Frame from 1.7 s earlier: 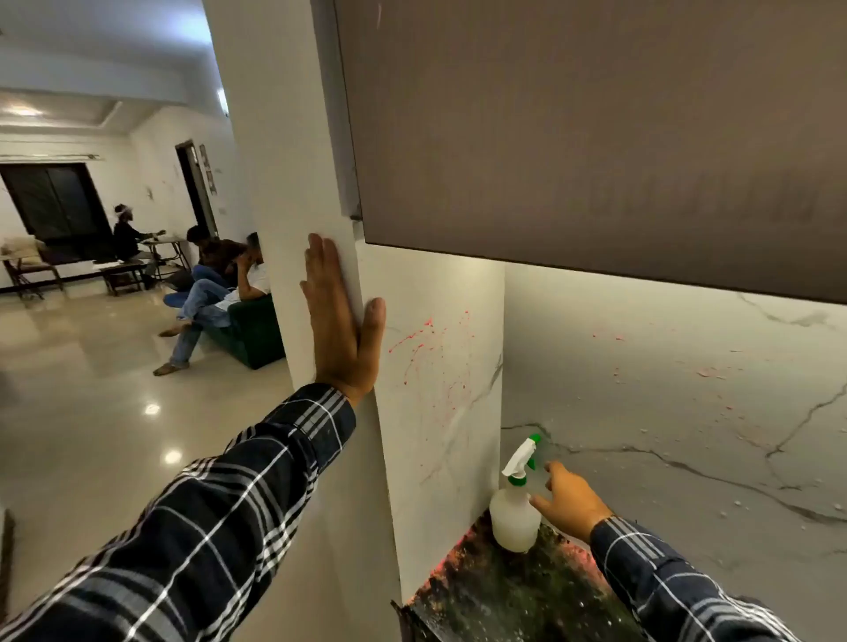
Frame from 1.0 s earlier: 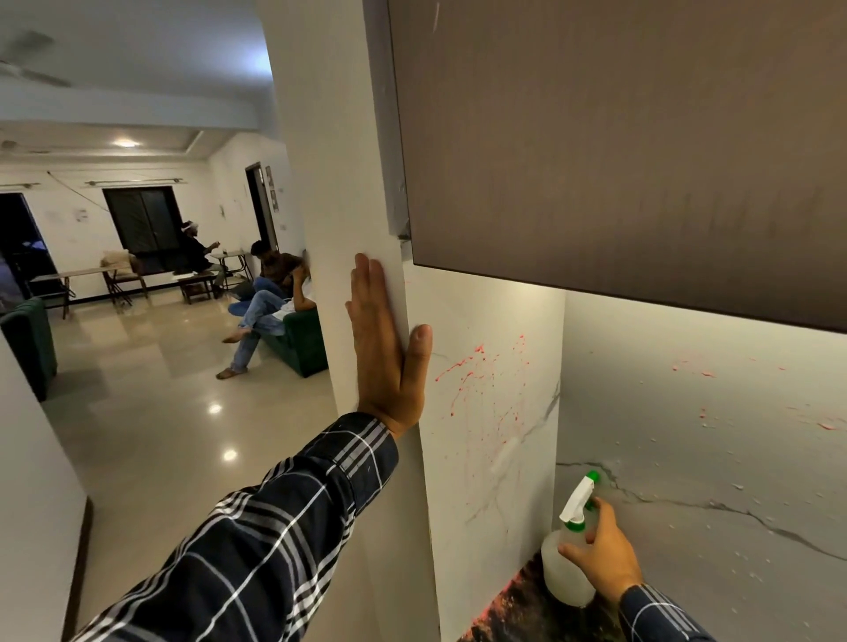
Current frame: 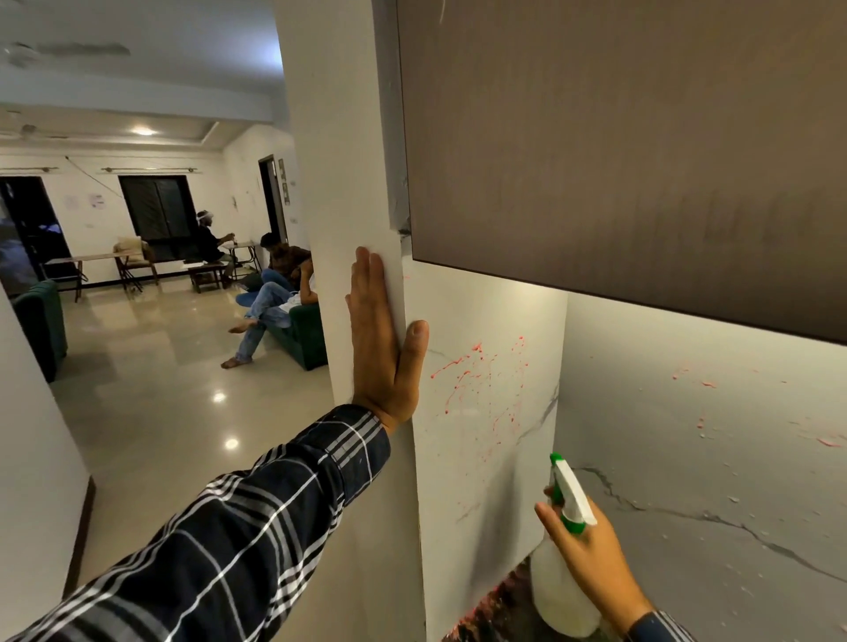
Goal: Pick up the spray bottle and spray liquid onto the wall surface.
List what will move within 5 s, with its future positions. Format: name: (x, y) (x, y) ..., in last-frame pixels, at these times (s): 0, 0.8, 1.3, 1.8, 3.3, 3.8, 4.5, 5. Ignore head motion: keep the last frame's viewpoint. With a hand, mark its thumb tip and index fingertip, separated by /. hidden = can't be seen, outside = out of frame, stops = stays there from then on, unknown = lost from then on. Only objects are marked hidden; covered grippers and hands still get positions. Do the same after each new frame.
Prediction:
translucent spray bottle with green and white trigger: (562, 567) (507, 525) (521, 550) (521, 493) (544, 485) (560, 477) (557, 561) (543, 583)
left hand: (418, 312)/(371, 258) (410, 310)/(372, 260) (410, 310)/(370, 260) (407, 310)/(369, 260) (408, 310)/(371, 259) (407, 310)/(371, 260) (408, 311)/(371, 262) (410, 335)/(375, 290)
right hand: (534, 505)/(545, 485) (463, 441)/(478, 424) (469, 450)/(486, 434) (484, 397)/(502, 377) (515, 384)/(532, 372) (524, 381)/(540, 363) (505, 464)/(513, 439) (495, 480)/(504, 479)

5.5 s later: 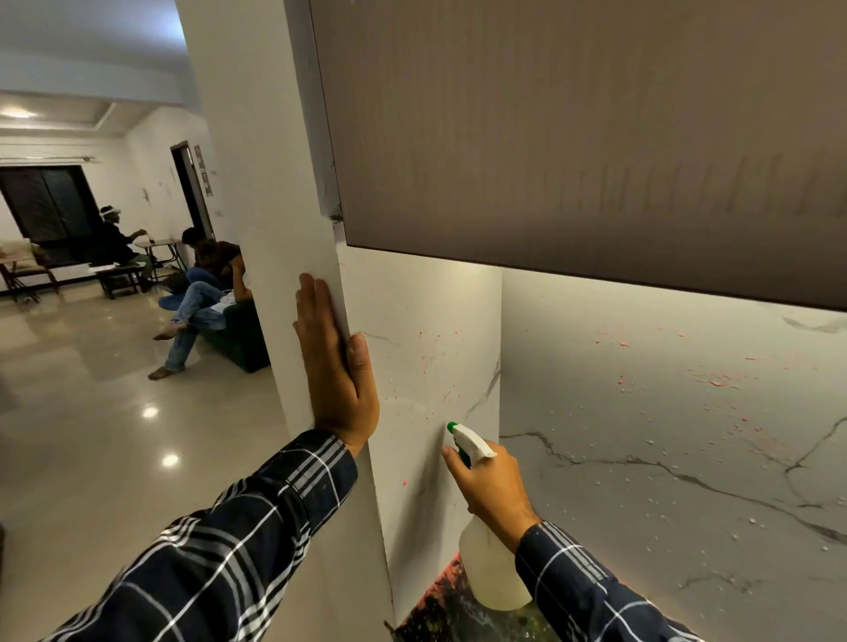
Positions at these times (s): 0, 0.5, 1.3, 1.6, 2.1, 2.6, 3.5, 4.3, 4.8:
translucent spray bottle with green and white trigger: (488, 535) (480, 611) (477, 560) (480, 560) (460, 535) (471, 509) (481, 461) (477, 493) (606, 503)
right hand: (445, 447)/(455, 443) (407, 534)/(424, 531) (437, 470)/(451, 463) (437, 466)/(453, 453) (423, 443)/(436, 434) (440, 414)/(451, 405) (451, 361)/(468, 351) (454, 396)/(469, 386) (601, 391)/(606, 418)

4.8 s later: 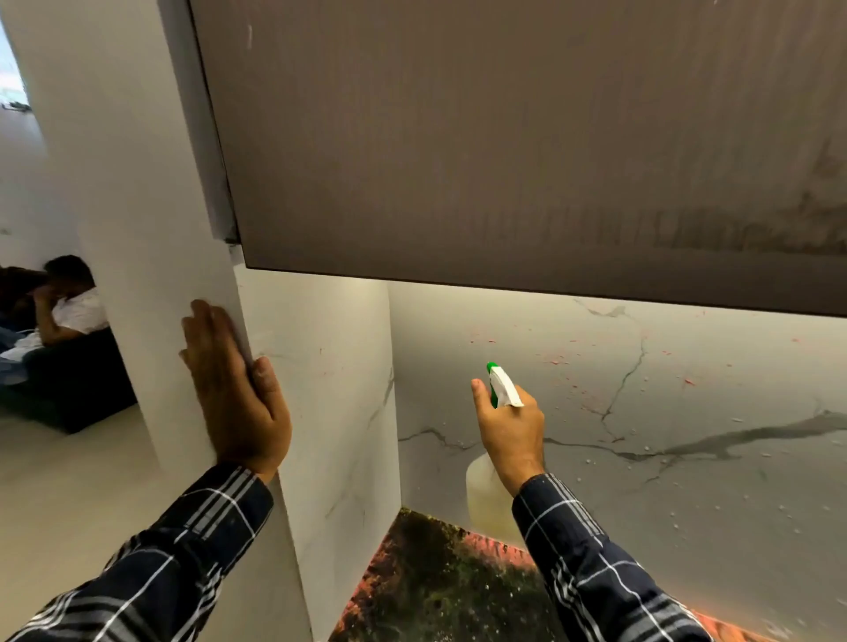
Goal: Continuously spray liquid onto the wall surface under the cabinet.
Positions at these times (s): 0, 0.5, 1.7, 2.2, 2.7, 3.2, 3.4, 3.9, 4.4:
translucent spray bottle with green and white trigger: (494, 471) (503, 452) (540, 470) (564, 461) (602, 494) (606, 487) (608, 473) (612, 490) (624, 513)
left hand: (254, 356)/(209, 314) (410, 294)/(396, 236) (472, 283)/(498, 204) (477, 289)/(498, 226) (491, 296)/(498, 224) (534, 302)/(575, 239) (536, 300)/(573, 240) (534, 298)/(579, 241) (539, 303)/(573, 244)
right hand: (480, 381)/(486, 402) (486, 366)/(493, 387) (512, 372)/(526, 395) (537, 363)/(551, 388) (563, 388)/(578, 413) (564, 381)/(576, 408) (577, 374)/(587, 399) (574, 391)/(592, 421) (583, 410)/(602, 437)

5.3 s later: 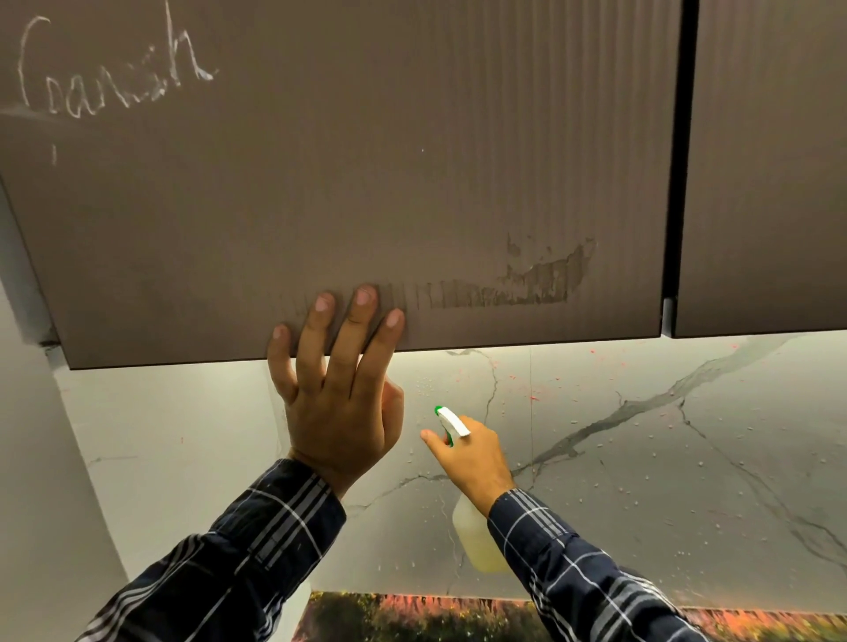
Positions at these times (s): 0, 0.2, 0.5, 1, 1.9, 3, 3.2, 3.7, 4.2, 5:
translucent spray bottle with green and white trigger: (475, 507) (481, 505) (495, 481) (512, 480) (522, 467) (495, 467) (507, 459) (567, 467) (574, 459) (579, 501)
left hand: (374, 361)/(381, 312) (375, 359)/(383, 311) (375, 361)/(384, 310) (392, 370)/(399, 308) (427, 382)/(458, 328) (359, 404)/(382, 333) (366, 404)/(389, 333) (430, 391)/(457, 321) (490, 383)/(537, 323) (506, 379)/(534, 325)
right hand: (426, 430)/(445, 450) (443, 419)/(459, 443) (461, 399)/(474, 422) (485, 392)/(494, 417) (501, 380)/(507, 402) (469, 376)/(477, 396) (495, 365)/(502, 389) (540, 372)/(550, 392) (529, 382)/(545, 396) (511, 430)/(534, 438)

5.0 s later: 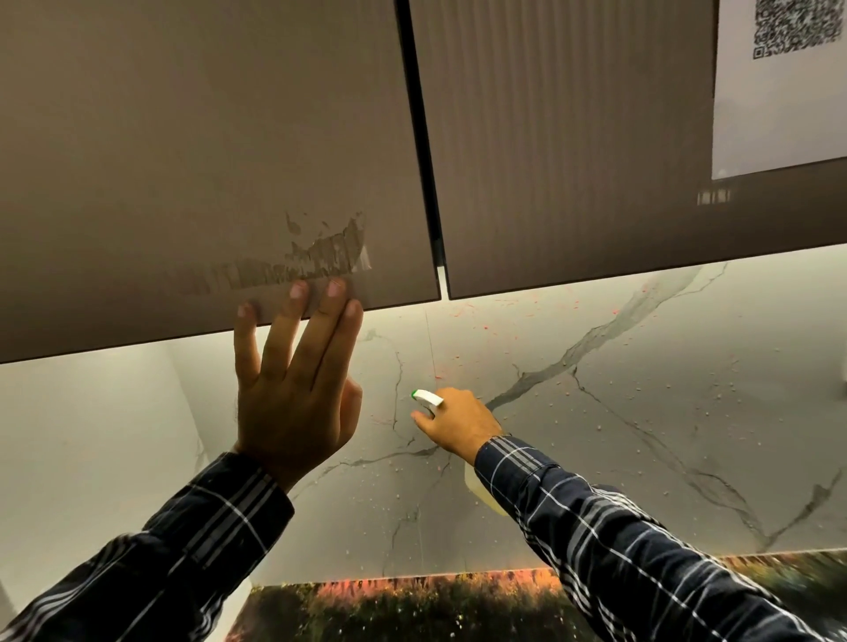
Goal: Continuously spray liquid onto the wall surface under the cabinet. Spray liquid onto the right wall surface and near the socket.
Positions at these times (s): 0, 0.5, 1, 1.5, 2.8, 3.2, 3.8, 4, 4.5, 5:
translucent spray bottle with green and white trigger: (476, 471) (463, 445) (495, 462) (502, 466) (533, 452) (557, 463) (537, 447) (547, 450) (545, 427) (562, 421)
left hand: (340, 354)/(340, 300) (344, 356)/(340, 301) (348, 357)/(336, 299) (385, 367)/(396, 297) (440, 334)/(462, 261) (436, 340)/(462, 267) (439, 334)/(460, 263) (433, 331)/(459, 266) (435, 325)/(463, 265) (475, 297)/(534, 230)
right hand: (412, 410)/(437, 415) (413, 375)/(431, 389) (436, 391)/(460, 404) (447, 396)/(466, 410) (490, 401)/(497, 399) (513, 365)/(520, 393) (484, 423)/(490, 385) (496, 383)/(513, 383) (529, 335)/(535, 355) (520, 354)/(523, 368)

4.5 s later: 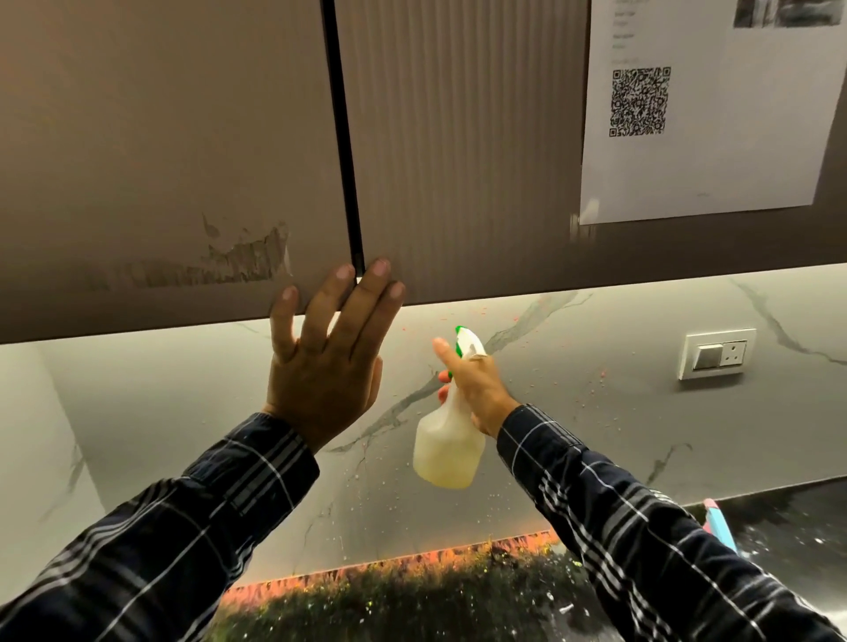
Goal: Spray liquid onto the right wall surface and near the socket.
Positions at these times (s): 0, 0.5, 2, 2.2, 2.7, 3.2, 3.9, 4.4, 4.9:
translucent spray bottle with green and white trigger: (453, 421) (467, 415) (426, 402) (441, 397) (460, 395) (497, 402) (534, 417) (532, 470) (522, 469)
left hand: (354, 329)/(381, 277) (392, 306)/(443, 252) (389, 316)/(436, 252) (390, 316)/(437, 255) (389, 316)/(443, 253) (397, 321)/(441, 251) (410, 321)/(442, 251) (407, 322)/(437, 253) (410, 325)/(431, 254)
right hand: (442, 338)/(447, 356) (433, 355)/(436, 368) (387, 333)/(392, 347) (418, 324)/(422, 336) (448, 328)/(447, 345) (491, 330)/(485, 347) (527, 347)/(522, 367) (480, 402)/(497, 423) (474, 403)/(488, 426)

